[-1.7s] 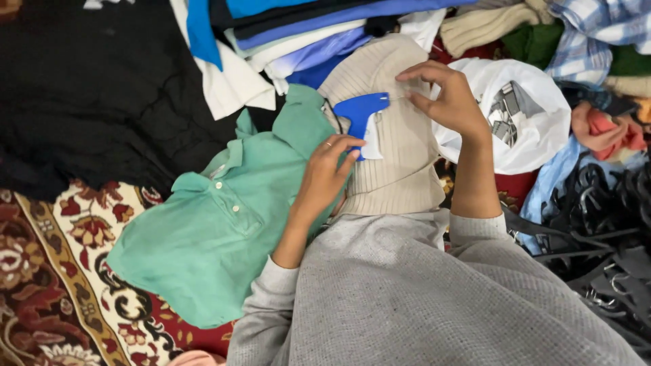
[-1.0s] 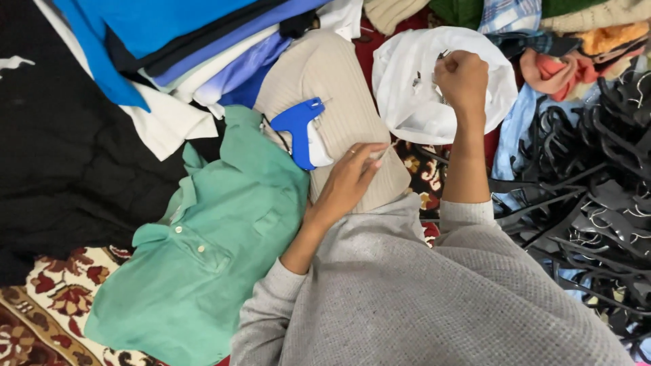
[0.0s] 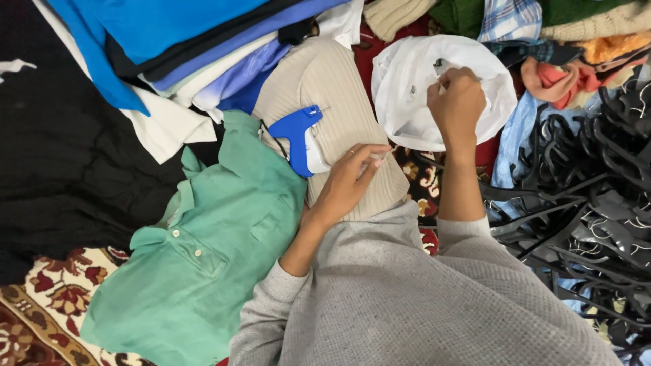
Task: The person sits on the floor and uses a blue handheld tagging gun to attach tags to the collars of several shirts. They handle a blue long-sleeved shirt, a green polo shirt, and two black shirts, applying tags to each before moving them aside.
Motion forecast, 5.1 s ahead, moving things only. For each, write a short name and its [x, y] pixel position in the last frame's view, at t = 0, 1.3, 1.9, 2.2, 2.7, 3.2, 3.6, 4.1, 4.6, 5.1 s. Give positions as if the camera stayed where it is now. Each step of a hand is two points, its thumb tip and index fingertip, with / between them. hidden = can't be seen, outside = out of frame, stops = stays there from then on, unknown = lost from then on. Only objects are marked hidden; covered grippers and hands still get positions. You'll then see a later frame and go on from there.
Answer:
blue tagging gun: [297, 132] [274, 136] [281, 127] [259, 157] [250, 163] [274, 166] [246, 179] [244, 185] [241, 189] [245, 186]
green polo shirt: [206, 251] [206, 251] [206, 251] [206, 251] [206, 251] [206, 251] [206, 251] [228, 256] [227, 260] [224, 263]
black and white striped hang tag: [441, 69] [211, 167] [202, 171] [210, 171] [217, 174] [243, 190] [228, 197] [230, 201] stops
left hand: [378, 164]/[388, 148] [204, 176]/[200, 161] [198, 179]/[186, 165] [209, 180]/[195, 166] [223, 179]/[211, 169] [234, 200]/[222, 192] [160, 241]/[154, 232] [158, 242]/[172, 252] [194, 223]/[180, 231] [175, 236]/[164, 232]
right hand: [439, 86]/[442, 84] [279, 164]/[269, 133] [286, 145]/[274, 109] [275, 168]/[247, 127] [259, 180]/[239, 135] [262, 183]/[258, 168] [228, 197]/[229, 184] [225, 201]/[235, 192] [223, 204]/[233, 195] [228, 200]/[236, 191]

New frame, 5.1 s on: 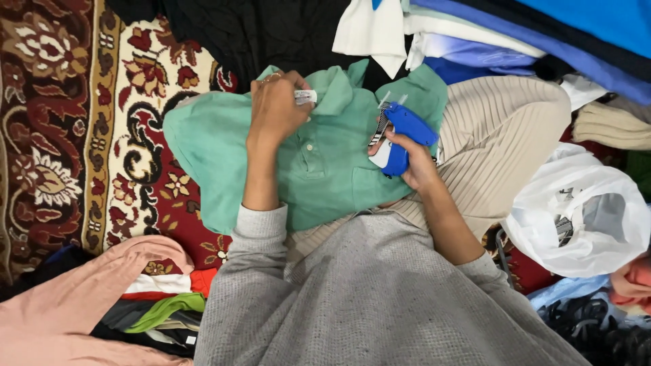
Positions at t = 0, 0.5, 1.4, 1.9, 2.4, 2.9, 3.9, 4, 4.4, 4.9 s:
blue tagging gun: [402, 132] [393, 102] [365, 106] [371, 99] [373, 97] [378, 94] stops
black and white striped hang tag: [379, 130] [369, 100] [341, 115] [347, 101] [352, 98] [356, 92] stops
left hand: [309, 105]/[305, 93] [320, 104]/[316, 89] [313, 105]/[306, 65] [313, 112]/[314, 78] [315, 115]/[317, 80] [304, 106]/[308, 81] [313, 112]/[308, 101] [312, 112]/[308, 101] [310, 106]/[307, 98] [302, 95]/[307, 89]
right hand: [383, 129]/[386, 126] [377, 107]/[376, 97] [353, 113]/[335, 106] [358, 100]/[350, 96] [362, 96]/[353, 97] [367, 94]/[360, 94] [370, 89]/[356, 90] stops

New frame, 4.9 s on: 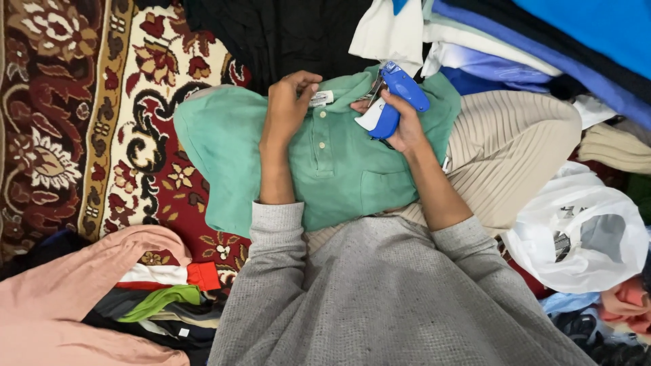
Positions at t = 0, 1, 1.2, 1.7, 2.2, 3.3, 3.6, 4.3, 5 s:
blue tagging gun: [396, 97] [395, 96] [396, 93] [398, 95] [400, 91] [410, 96] [402, 95] [402, 92] [375, 114]
green polo shirt: [314, 159] [316, 155] [317, 153] [324, 149] [324, 149] [311, 162] stops
black and white striped hang tag: [374, 89] [373, 89] [375, 88] [378, 88] [379, 85] [390, 85] [379, 84] [380, 84] [351, 122]
left hand: [317, 88]/[322, 82] [332, 98]/[331, 92] [332, 94]/[334, 85] [341, 82]/[345, 77] outside [344, 116]/[332, 99] [343, 117]/[328, 103] [330, 109]/[324, 99] [330, 109]/[328, 98]
right hand: [388, 89]/[373, 86] [386, 90]/[371, 91] [387, 88]/[373, 84] [390, 87]/[376, 90] [391, 82]/[378, 88] [398, 89]/[389, 89] [387, 89]/[378, 94] [387, 87]/[373, 92] [356, 121]/[356, 114]

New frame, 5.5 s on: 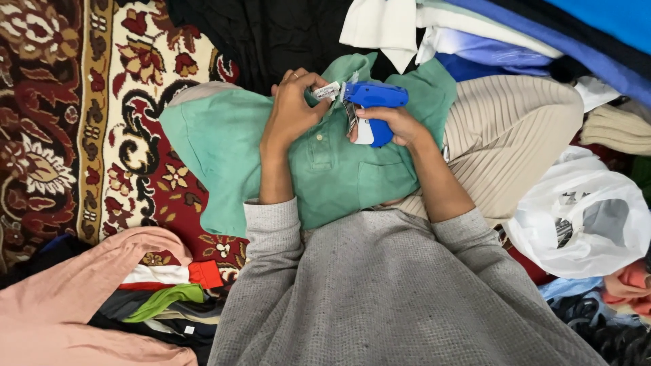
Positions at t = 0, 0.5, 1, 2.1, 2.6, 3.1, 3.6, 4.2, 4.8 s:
blue tagging gun: [374, 104] [374, 107] [373, 109] [377, 110] [376, 113] [381, 113] [407, 99] [414, 81] [404, 91]
black and white striped hang tag: [350, 114] [349, 116] [348, 119] [352, 120] [352, 120] [355, 121] [356, 98] [357, 96] [366, 108]
left hand: [329, 104]/[327, 91] [332, 105]/[331, 96] [336, 110]/[335, 99] [342, 115]/[341, 96] [343, 116]/[345, 94] [345, 115]/[346, 93] [339, 103]/[342, 89] [335, 99]/[336, 88] [337, 89]/[337, 88]
right hand: [354, 113]/[353, 108] [354, 116]/[354, 115] [351, 120]/[352, 114] [352, 119]/[354, 112] [351, 116]/[358, 117] [358, 118]/[363, 118] [389, 102]/[385, 107] [389, 88]/[395, 79] [369, 105]/[381, 92]

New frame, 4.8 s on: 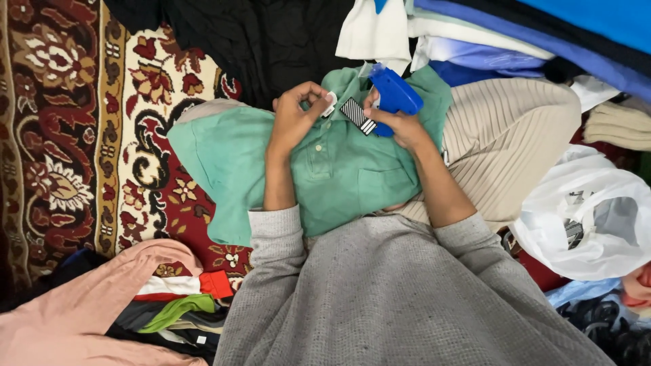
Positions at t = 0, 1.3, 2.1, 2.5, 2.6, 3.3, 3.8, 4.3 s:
blue tagging gun: [393, 97] [543, 120] [557, 115] stops
green polo shirt: [310, 163] [310, 159] [308, 159] [314, 158] [312, 155] [303, 95] [297, 98] [300, 109]
black and white striped hang tag: [358, 116] [344, 105] [344, 105] [344, 101] [332, 96] [272, 8] [269, 7] [279, 30]
left hand: [328, 100]/[329, 99] [322, 92]/[325, 96] [238, 108]/[216, 108] [194, 117]/[183, 121] [180, 106]/[168, 108] [210, 112]/[181, 116] [183, 128]/[187, 136] [155, 143]/[151, 148]
right hand: [360, 113]/[372, 99] [510, 142]/[560, 125] [421, 113]/[446, 112] [444, 97]/[454, 94] [469, 80]/[477, 75] [400, 92]/[419, 74] [387, 99]/[390, 95] [435, 65]/[441, 58]

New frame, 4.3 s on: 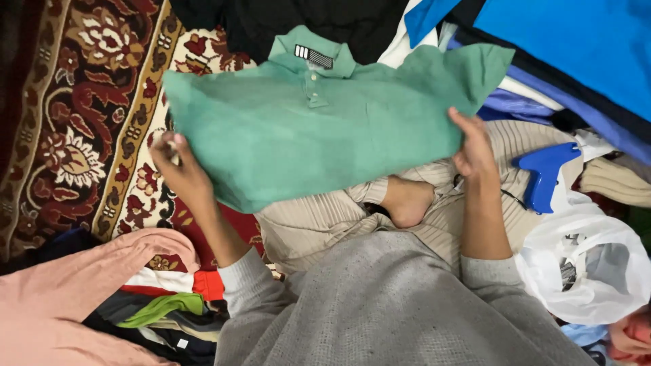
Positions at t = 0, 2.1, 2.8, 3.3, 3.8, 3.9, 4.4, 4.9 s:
green polo shirt: [320, 127] outside outside outside outside stops
black shirt with white logo: [285, 16] [285, 16] [285, 16] [285, 16] [285, 16] outside outside outside
left hand: [180, 136]/[173, 142] outside outside outside [356, 32]/[338, 1] [324, 39]/[295, 23] [300, 33]/[292, 38] [233, 51]/[231, 51]

